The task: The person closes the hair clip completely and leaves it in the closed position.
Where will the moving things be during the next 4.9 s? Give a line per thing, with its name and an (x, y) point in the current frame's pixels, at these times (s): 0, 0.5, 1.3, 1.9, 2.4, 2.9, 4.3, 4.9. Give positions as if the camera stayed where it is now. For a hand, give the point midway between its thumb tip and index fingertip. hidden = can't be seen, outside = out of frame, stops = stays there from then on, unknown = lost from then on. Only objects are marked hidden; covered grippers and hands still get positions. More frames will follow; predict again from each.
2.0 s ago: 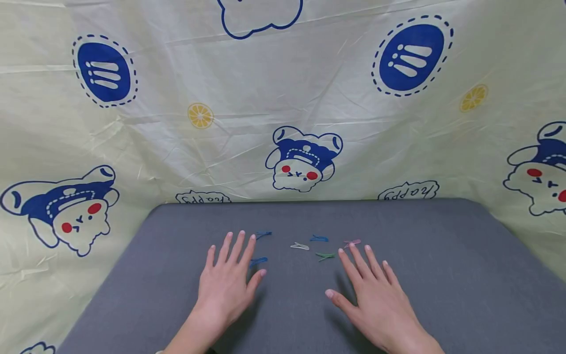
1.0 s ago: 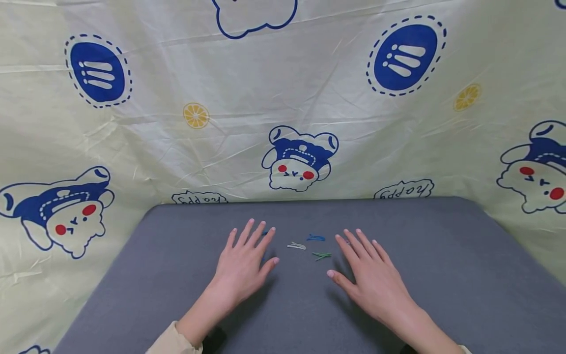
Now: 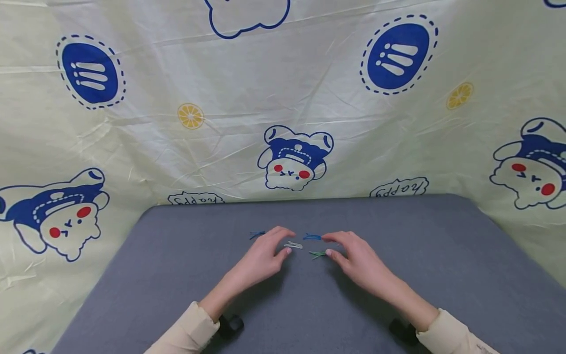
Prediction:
green hair clip: (317, 255) (317, 255) (318, 254) (317, 254) (318, 252) (314, 249) (304, 250) (306, 258)
left hand: (303, 241) (307, 248) (309, 252) (308, 252) (308, 250) (304, 245) (290, 249) (294, 260)
right hand: (333, 244) (334, 248) (331, 253) (331, 253) (332, 251) (328, 249) (318, 250) (322, 257)

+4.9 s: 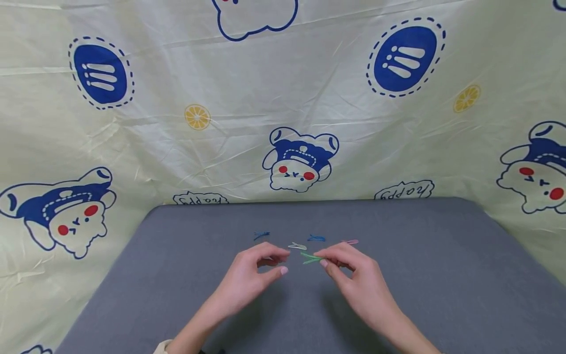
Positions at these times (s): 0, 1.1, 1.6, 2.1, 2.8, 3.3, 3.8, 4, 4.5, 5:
green hair clip: (311, 259) (303, 273) (301, 273) (301, 277) (301, 277) (303, 273) (301, 274) (301, 276) (302, 280) (299, 280)
left hand: (299, 261) (309, 273) (308, 272) (308, 278) (309, 278) (311, 275) (307, 277) (306, 278) (303, 282) (300, 283)
right hand: (327, 258) (317, 272) (315, 274) (316, 274) (316, 277) (318, 273) (317, 272) (315, 275) (313, 281) (310, 283)

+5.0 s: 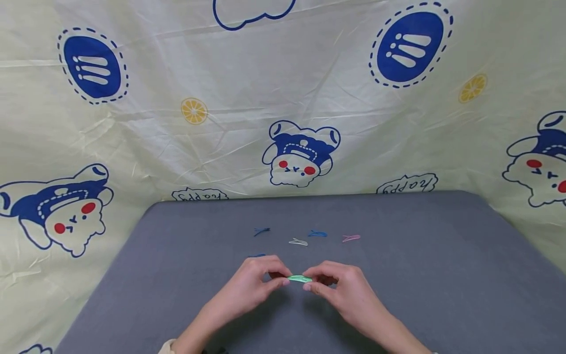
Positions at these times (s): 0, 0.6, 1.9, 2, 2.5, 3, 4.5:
green hair clip: (300, 278) (291, 278) (269, 276) (270, 279) stops
left hand: (301, 280) (292, 279) (274, 277) (274, 279) (274, 282) (271, 279) (254, 255)
right hand: (312, 281) (304, 281) (285, 278) (285, 279) (286, 283) (284, 276) (269, 255)

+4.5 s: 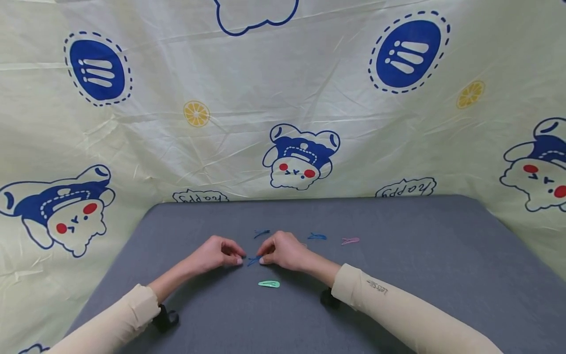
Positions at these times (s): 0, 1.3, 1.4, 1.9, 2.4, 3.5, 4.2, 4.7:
blue hair clip: (254, 261) (261, 254) (263, 253) (278, 243) (290, 240) (314, 257) (309, 265) (306, 265)
left hand: (254, 256) (259, 256) (262, 255) (270, 246) (279, 240) (306, 260) (316, 267) (314, 266)
right hand: (269, 256) (278, 252) (280, 251) (293, 243) (305, 241) (329, 255) (325, 265) (323, 265)

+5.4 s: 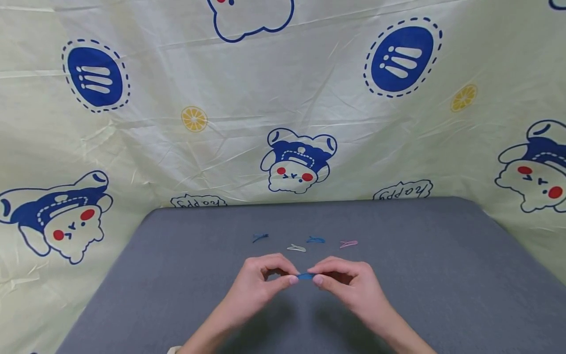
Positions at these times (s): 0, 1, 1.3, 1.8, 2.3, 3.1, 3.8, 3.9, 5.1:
blue hair clip: (306, 276) (303, 273) (304, 274) (301, 273) (303, 273) (301, 278) (298, 278) (297, 276) (298, 286)
left hand: (310, 275) (308, 273) (307, 274) (306, 274) (308, 276) (301, 279) (298, 279) (297, 278) (300, 285)
right hand: (321, 272) (319, 268) (316, 275) (318, 271) (318, 271) (313, 278) (311, 279) (311, 278) (313, 286)

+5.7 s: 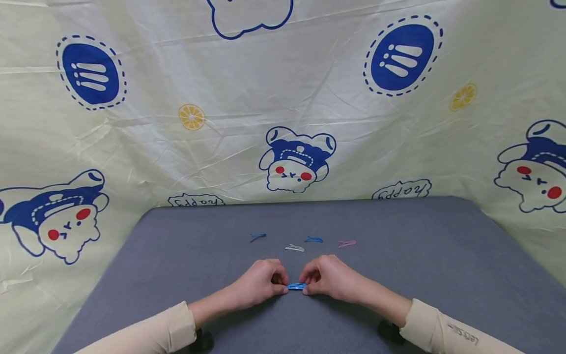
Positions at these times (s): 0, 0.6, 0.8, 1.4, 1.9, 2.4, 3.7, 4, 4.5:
white hair clip: (294, 248) (294, 248) (294, 248) (294, 248) (293, 248) (295, 248) (299, 245) (302, 244) (306, 250)
left hand: (299, 286) (294, 276) (293, 267) (293, 249) (294, 248) (294, 248) (294, 246) (296, 249) (299, 255)
right hand: (311, 287) (314, 273) (315, 263) (313, 248) (309, 248) (309, 248) (314, 244) (317, 244) (322, 250)

